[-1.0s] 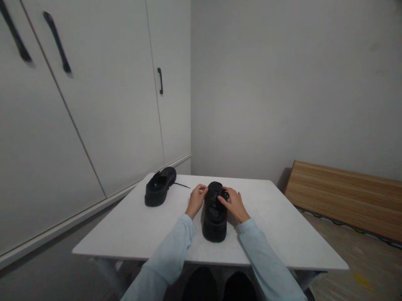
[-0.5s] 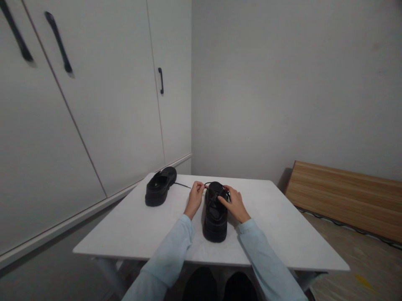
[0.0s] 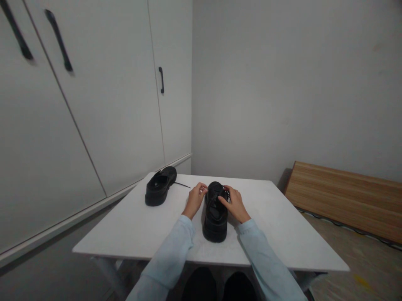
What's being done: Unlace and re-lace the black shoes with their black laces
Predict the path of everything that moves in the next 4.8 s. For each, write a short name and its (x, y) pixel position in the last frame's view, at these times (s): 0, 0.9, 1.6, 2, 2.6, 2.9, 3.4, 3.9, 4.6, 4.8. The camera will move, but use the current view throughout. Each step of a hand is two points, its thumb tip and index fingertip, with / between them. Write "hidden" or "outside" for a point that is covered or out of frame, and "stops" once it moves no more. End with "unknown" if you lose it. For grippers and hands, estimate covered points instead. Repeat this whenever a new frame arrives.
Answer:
black shoelace: (210, 190) (206, 186) (207, 187) (205, 188) (197, 182) (195, 182) (193, 182) (199, 190) (206, 193) (205, 192)
left hand: (207, 191)/(207, 190) (202, 185)/(199, 187) (205, 189)/(202, 190) (200, 193)/(201, 194) (186, 182)/(185, 183) (182, 180)/(180, 182) (177, 179)/(173, 182) (194, 181)/(190, 183) (206, 193)/(204, 190) (205, 193)/(207, 189)

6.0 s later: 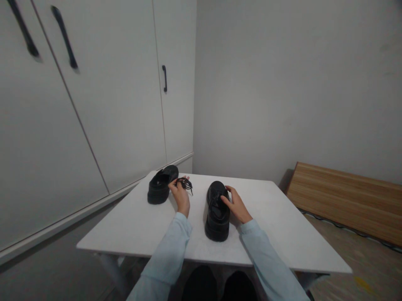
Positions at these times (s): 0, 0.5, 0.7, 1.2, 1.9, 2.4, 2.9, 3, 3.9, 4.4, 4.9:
left hand: (180, 181)/(177, 179) (181, 181)/(179, 176) (185, 182)/(184, 174) (191, 184)/(189, 179) (219, 184)/(219, 186) (223, 208)/(223, 209) (224, 212)/(222, 210) (223, 211)/(222, 209) (219, 215)/(222, 216) stops
right hand: (222, 197)/(224, 187) (222, 196)/(224, 187) (222, 196)/(223, 188) (223, 196)/(223, 188) (223, 195)/(222, 188) (227, 194)/(223, 189) (230, 194)/(225, 191) stops

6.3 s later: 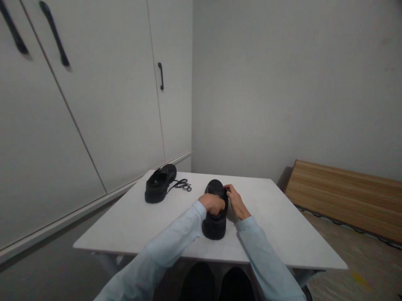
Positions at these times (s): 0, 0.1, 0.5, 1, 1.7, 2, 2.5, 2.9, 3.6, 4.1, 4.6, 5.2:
gray insole: hidden hidden hidden hidden hidden hidden hidden hidden (203, 215) (191, 235) (197, 236) hidden
left hand: (217, 213)/(219, 213) (217, 212)/(219, 212) (218, 210)/(220, 207) (218, 211)/(219, 210) (219, 204)/(218, 205) (220, 203)/(221, 203) (219, 199)/(225, 195) (218, 207)/(222, 207) (212, 227)/(216, 228) (215, 201)/(208, 200) (211, 205)/(207, 207) (202, 194)/(195, 202)

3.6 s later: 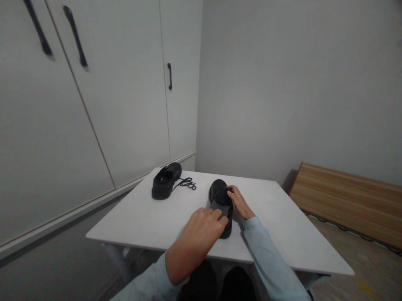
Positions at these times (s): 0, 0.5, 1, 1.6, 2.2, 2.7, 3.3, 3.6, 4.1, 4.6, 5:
black shoe: (220, 207) (221, 210) (221, 211) (221, 212) (221, 217) (220, 222) (220, 210) stops
gray insole: (219, 209) (218, 213) (217, 215) (207, 208) (218, 187) (221, 198) (200, 178) (189, 180) (185, 187) stops
left hand: (218, 224)/(222, 225) (221, 200)/(214, 199) (217, 203)/(213, 205) (210, 192)/(203, 199) (216, 180)/(212, 188) (220, 194)/(217, 195) (196, 179)/(194, 180) (186, 180)/(185, 180) (183, 190)/(181, 185) (188, 190)/(187, 190) (198, 184)/(198, 180)
right hand: (228, 192)/(225, 189) (228, 192)/(225, 189) (228, 192)/(225, 189) (228, 192)/(225, 188) (230, 190)/(226, 187) (235, 188)/(233, 185) (229, 191)/(226, 188) stops

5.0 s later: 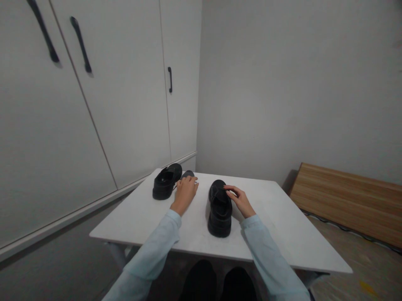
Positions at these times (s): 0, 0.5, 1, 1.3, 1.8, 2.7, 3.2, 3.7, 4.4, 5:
black shoe: (220, 209) (220, 206) (221, 207) (220, 206) (212, 202) (188, 186) (186, 184) stops
left hand: (198, 184)/(198, 180) (235, 224)/(229, 208) (223, 232)/(227, 215) (222, 231)/(226, 215) (207, 218)/(215, 202) (183, 198)/(190, 187) (179, 195)/(186, 181) (191, 191)/(193, 178) (223, 211)/(225, 207) (220, 205)/(222, 204)
right hand: (227, 191)/(224, 188) (227, 191)/(224, 188) (228, 191)/(226, 188) (231, 191)/(230, 189) (231, 190)/(231, 189) (229, 191)/(229, 189) (229, 191)/(229, 190) (229, 193)/(228, 192) (227, 200)/(224, 201) (227, 201)/(223, 202)

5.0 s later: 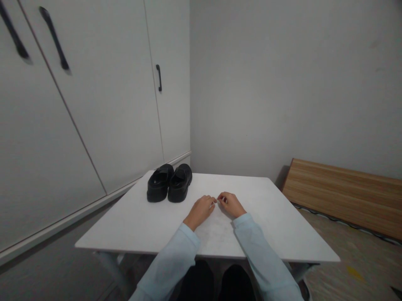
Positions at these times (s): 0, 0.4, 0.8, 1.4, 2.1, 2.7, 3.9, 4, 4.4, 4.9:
black shoe: (180, 183) (180, 183) (180, 183) (181, 181) (181, 182) (186, 181) (219, 198) (219, 198) (219, 200) (220, 202)
left hand: (214, 205)/(216, 204) (212, 202)/(215, 199) (202, 190)/(204, 182) (182, 194)/(185, 181) (176, 196)/(184, 182) (184, 193)/(193, 181) (223, 216)/(231, 202) (224, 215)/(232, 202) (226, 218)/(231, 203) (213, 181)/(212, 177)
right hand: (221, 201)/(217, 202) (222, 199)/(218, 200) (223, 199)/(219, 199) (223, 199)/(219, 199) (223, 198)/(219, 199) (223, 196)/(220, 197) (232, 184)/(229, 181) (229, 185)/(227, 181) (225, 191)/(222, 182) (226, 195)/(224, 184)

